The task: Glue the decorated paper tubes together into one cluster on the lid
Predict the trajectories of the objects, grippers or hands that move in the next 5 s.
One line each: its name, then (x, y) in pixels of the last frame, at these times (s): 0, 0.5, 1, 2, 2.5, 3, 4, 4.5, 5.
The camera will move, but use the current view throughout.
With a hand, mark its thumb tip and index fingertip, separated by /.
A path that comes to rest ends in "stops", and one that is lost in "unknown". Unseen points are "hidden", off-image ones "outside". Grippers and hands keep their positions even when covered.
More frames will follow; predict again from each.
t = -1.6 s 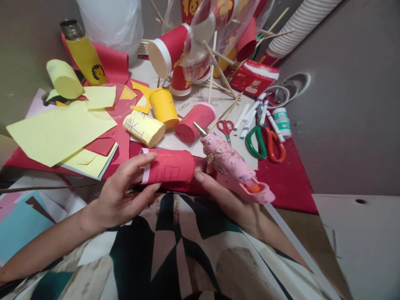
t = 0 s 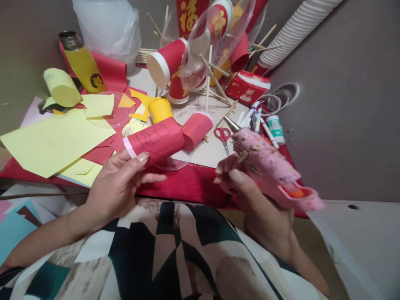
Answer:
red paper tube with white rim: (154, 142) (157, 137) (156, 135) (153, 135) (152, 136) (152, 136) (151, 135) (152, 136) (135, 130)
pink hot glue gun: hidden (234, 181) (220, 185) (222, 173) (216, 177) (220, 171) (221, 168) (218, 171) (252, 147)
left hand: (160, 154)/(155, 160) (154, 153)/(167, 149) (160, 162)/(173, 149) (158, 163)/(171, 147) (157, 163)/(169, 150) (157, 162)/(169, 151) (157, 162)/(167, 153) (157, 162)/(166, 154) (143, 159)/(148, 152)

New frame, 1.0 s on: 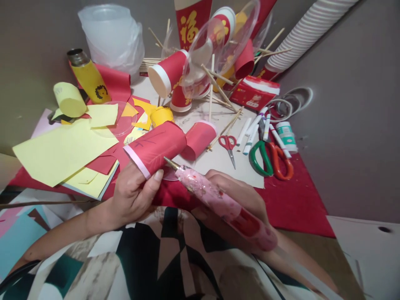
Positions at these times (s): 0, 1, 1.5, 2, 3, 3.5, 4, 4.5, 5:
red paper tube with white rim: (156, 148) (153, 149) (152, 149) (152, 149) (152, 148) (152, 149) (134, 144) (155, 154) (192, 174)
pink hot glue gun: (222, 204) (224, 191) (218, 195) (222, 189) (224, 186) (220, 189) (260, 159) (280, 144) (281, 148)
left hand: (160, 175)/(173, 163) (157, 177)/(170, 162) (157, 176)/(169, 164) (157, 176)/(169, 165) (157, 176)/(167, 167) (157, 176)/(166, 168) (142, 173)/(147, 167) (160, 179)/(161, 176) (184, 198)/(181, 197)
right hand: (191, 203)/(195, 200) (190, 191)/(195, 191) (184, 192)/(195, 198) (186, 188)/(196, 194) (189, 182)/(201, 191) (184, 186)/(195, 192) unknown

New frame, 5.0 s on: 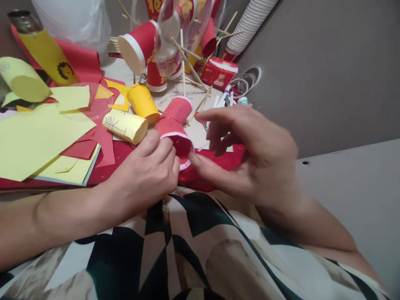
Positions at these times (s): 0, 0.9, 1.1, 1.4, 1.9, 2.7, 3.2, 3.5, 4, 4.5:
red paper tube with white rim: (174, 140) (192, 151) (183, 151) (180, 149) (178, 147) (177, 147) stops
left hand: (170, 159)/(168, 164) (157, 162)/(155, 164) (153, 162)/(150, 167) (150, 165)/(151, 168) (148, 166)/(149, 170) (159, 153)/(162, 140) (147, 159)/(149, 152) (145, 157)/(151, 159) (144, 159)/(150, 159) (143, 163)/(148, 160)
right hand: (192, 152)/(188, 128) (198, 151)/(202, 149) (193, 149)/(192, 150) (190, 147)/(188, 147) (187, 142)/(185, 143) (188, 139)/(187, 142) (189, 149)/(176, 131) (157, 145)/(151, 143) (158, 144)/(154, 146) (169, 141)/(155, 125)

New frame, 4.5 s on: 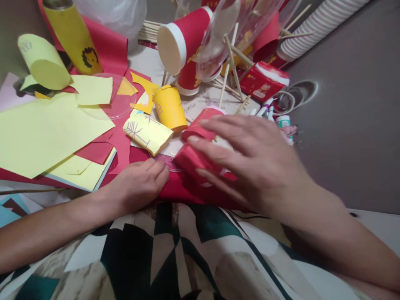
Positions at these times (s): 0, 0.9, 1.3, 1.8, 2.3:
left hand: (159, 176)/(164, 173) (188, 163)/(198, 151) (185, 163)/(198, 150) unknown
right hand: (199, 166)/(188, 146) (221, 163)/(214, 155) (217, 160)/(210, 154) (253, 174)/(254, 159) (171, 193)/(157, 175)

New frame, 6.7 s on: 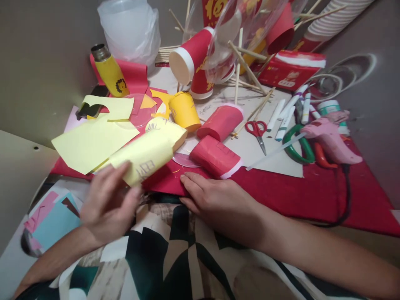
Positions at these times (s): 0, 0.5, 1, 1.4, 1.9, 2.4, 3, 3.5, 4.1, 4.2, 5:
right hand: (183, 196)/(181, 177) (197, 195)/(197, 187) (221, 176)/(214, 163) (248, 129)/(246, 130) (239, 114)/(236, 117) (210, 109)/(207, 113) (245, 110)/(237, 108) (213, 138)/(202, 131) (190, 122)/(187, 125) (192, 122)/(189, 126) (195, 124)/(195, 125)

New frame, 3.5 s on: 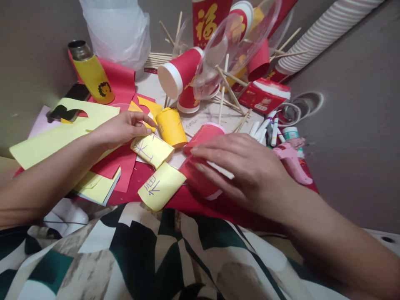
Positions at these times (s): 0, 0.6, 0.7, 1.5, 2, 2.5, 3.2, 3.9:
pale yellow paper tube with a drawn character: (162, 187) (162, 187) (162, 187) (162, 187) (162, 187) (162, 187) (164, 185) (164, 178)
left hand: (153, 134)/(156, 128) (152, 137)/(155, 124) (151, 137)/(155, 124) (158, 128)/(162, 119) (151, 151)/(157, 116) (153, 149)/(162, 125) (171, 212)/(175, 174) (165, 188)/(166, 164)
right hand: (198, 165)/(188, 155) (176, 140)/(173, 141) (178, 140)/(175, 142) (181, 142)/(181, 141) (180, 141)/(182, 143) (181, 141)/(181, 138) (195, 186)/(197, 162) (198, 184)/(196, 162)

